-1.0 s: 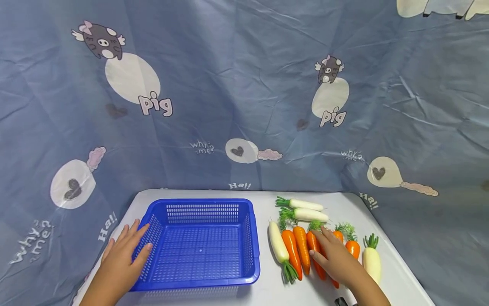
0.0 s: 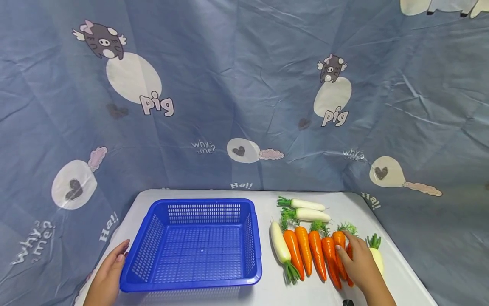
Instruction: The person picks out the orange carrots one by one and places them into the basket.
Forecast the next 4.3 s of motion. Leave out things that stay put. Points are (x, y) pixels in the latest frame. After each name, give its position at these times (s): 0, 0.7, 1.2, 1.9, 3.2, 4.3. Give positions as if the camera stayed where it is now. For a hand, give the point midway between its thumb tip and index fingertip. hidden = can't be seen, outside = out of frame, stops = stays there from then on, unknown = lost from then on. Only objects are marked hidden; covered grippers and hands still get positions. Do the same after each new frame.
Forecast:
left hand: (119, 246) (129, 247) (129, 244) (133, 246) stops
right hand: (334, 238) (355, 246) (365, 253) (347, 248) (346, 253) (350, 254)

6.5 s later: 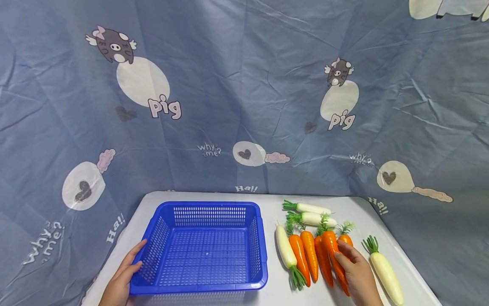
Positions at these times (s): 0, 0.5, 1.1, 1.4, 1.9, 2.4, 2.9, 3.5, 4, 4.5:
orange carrot with green top: (333, 254) (322, 256) (312, 254) (309, 254) (301, 253) (292, 251) (286, 247) (277, 243) (267, 240) (259, 236)
right hand: (330, 245) (318, 246) (310, 246) (305, 246) (299, 244) (289, 243) (282, 239) (273, 236) (264, 231) (255, 229)

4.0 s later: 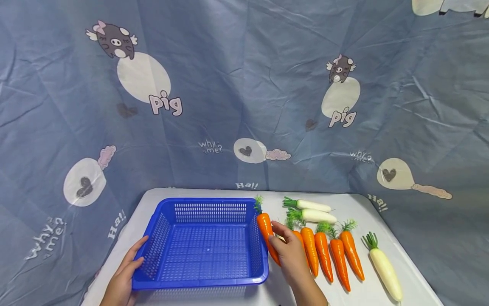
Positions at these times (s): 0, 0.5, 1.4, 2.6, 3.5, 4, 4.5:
orange carrot with green top: (268, 236) (260, 232) (245, 228) (222, 222) (203, 224) (194, 226) (188, 227)
right hand: (265, 228) (256, 225) (241, 222) (218, 217) (198, 218) (191, 221) (184, 223)

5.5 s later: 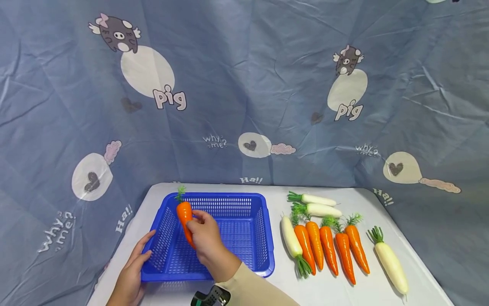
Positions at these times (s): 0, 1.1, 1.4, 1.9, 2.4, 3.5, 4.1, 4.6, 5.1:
orange carrot with green top: (186, 223) (183, 247) stops
right hand: (183, 217) (182, 222) (188, 224) (195, 224) (199, 229) (219, 227) (228, 224) (235, 224) (251, 220)

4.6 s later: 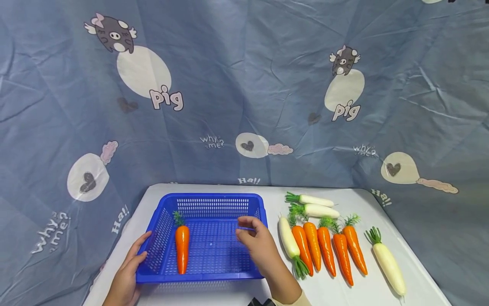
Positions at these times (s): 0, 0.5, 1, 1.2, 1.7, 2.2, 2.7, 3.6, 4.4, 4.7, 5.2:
right hand: (232, 224) (248, 221) (262, 220) (265, 223) (273, 229) (285, 235) (301, 235) (323, 243) (348, 241) stops

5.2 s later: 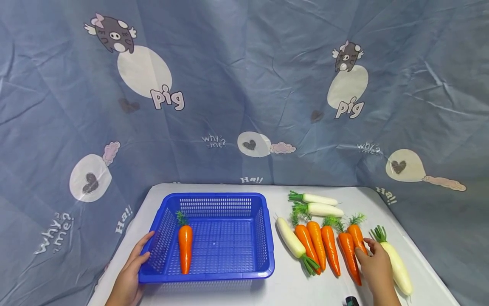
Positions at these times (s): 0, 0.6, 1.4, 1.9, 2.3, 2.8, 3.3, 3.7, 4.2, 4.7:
orange carrot with green top: (359, 244) (359, 244) (359, 244) (358, 245) (359, 245) (359, 244) (357, 241) (350, 240) (338, 240) (331, 241)
right hand: (354, 243) (354, 245) (354, 246) (356, 247) (356, 248) (356, 247) (354, 243) (347, 242) (335, 241) (328, 242)

